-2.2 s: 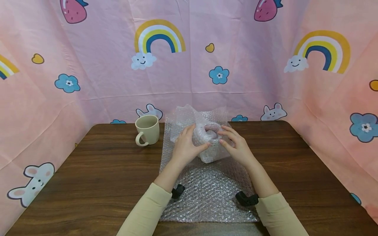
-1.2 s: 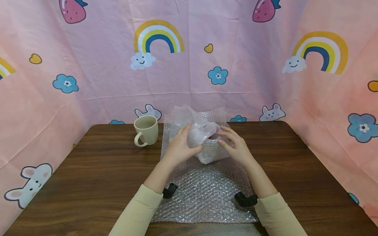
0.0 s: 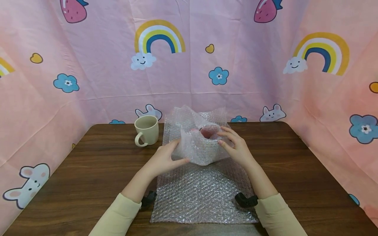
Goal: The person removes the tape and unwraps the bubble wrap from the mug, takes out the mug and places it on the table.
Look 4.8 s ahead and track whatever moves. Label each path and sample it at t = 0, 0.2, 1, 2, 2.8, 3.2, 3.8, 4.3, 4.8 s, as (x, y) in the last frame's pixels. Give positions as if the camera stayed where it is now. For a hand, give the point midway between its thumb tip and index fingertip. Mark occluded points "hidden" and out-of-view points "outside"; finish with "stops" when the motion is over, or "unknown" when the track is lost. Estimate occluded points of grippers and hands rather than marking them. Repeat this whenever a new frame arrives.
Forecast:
clear bubble wrap sheet: (201, 144) (201, 144) (201, 145) (201, 145) (200, 146) (200, 147) (200, 149) (201, 151) (199, 159)
left hand: (180, 149) (179, 149) (176, 144) (172, 153) (171, 155) (167, 157) (165, 158) (161, 152) (166, 158)
right hand: (212, 138) (212, 136) (218, 134) (221, 136) (227, 141) (231, 143) (233, 142) (230, 147) (223, 157)

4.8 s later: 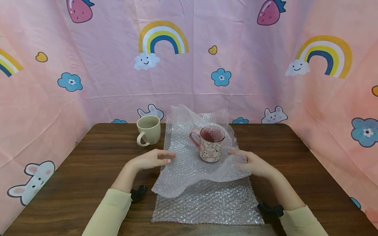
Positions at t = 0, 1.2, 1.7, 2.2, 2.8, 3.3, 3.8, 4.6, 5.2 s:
left hand: (168, 158) (174, 171) (175, 172) unknown
right hand: (224, 159) (221, 173) stops

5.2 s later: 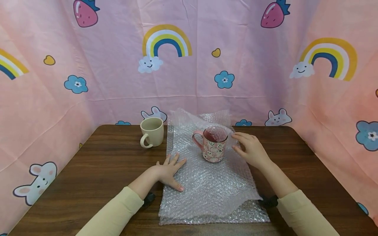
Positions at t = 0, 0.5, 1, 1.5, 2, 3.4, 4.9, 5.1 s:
right hand: (225, 141) (226, 141) (227, 140) (226, 140) (222, 146) (224, 161) (229, 177) (228, 177)

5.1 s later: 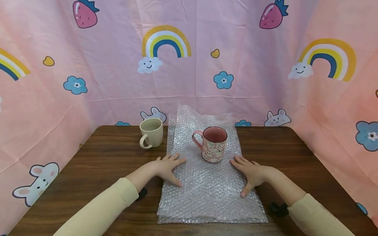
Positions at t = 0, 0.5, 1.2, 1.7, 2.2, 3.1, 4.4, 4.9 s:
left hand: (178, 170) (176, 158) (183, 135) (188, 132) (192, 133) (193, 136) (196, 139) (196, 140)

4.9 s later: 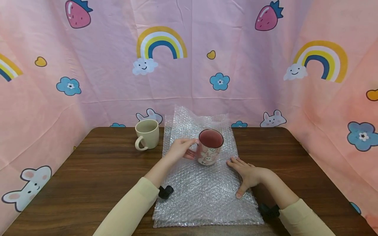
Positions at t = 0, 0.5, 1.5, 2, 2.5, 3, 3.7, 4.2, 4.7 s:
pink patterned mug: (209, 147) (206, 149) (194, 148) (182, 148) (169, 150) (158, 153) (148, 155) (144, 156) (142, 159)
left hand: (192, 142) (188, 143) (173, 142) (161, 142) (147, 145) (137, 149) (127, 151) (122, 152) (120, 154)

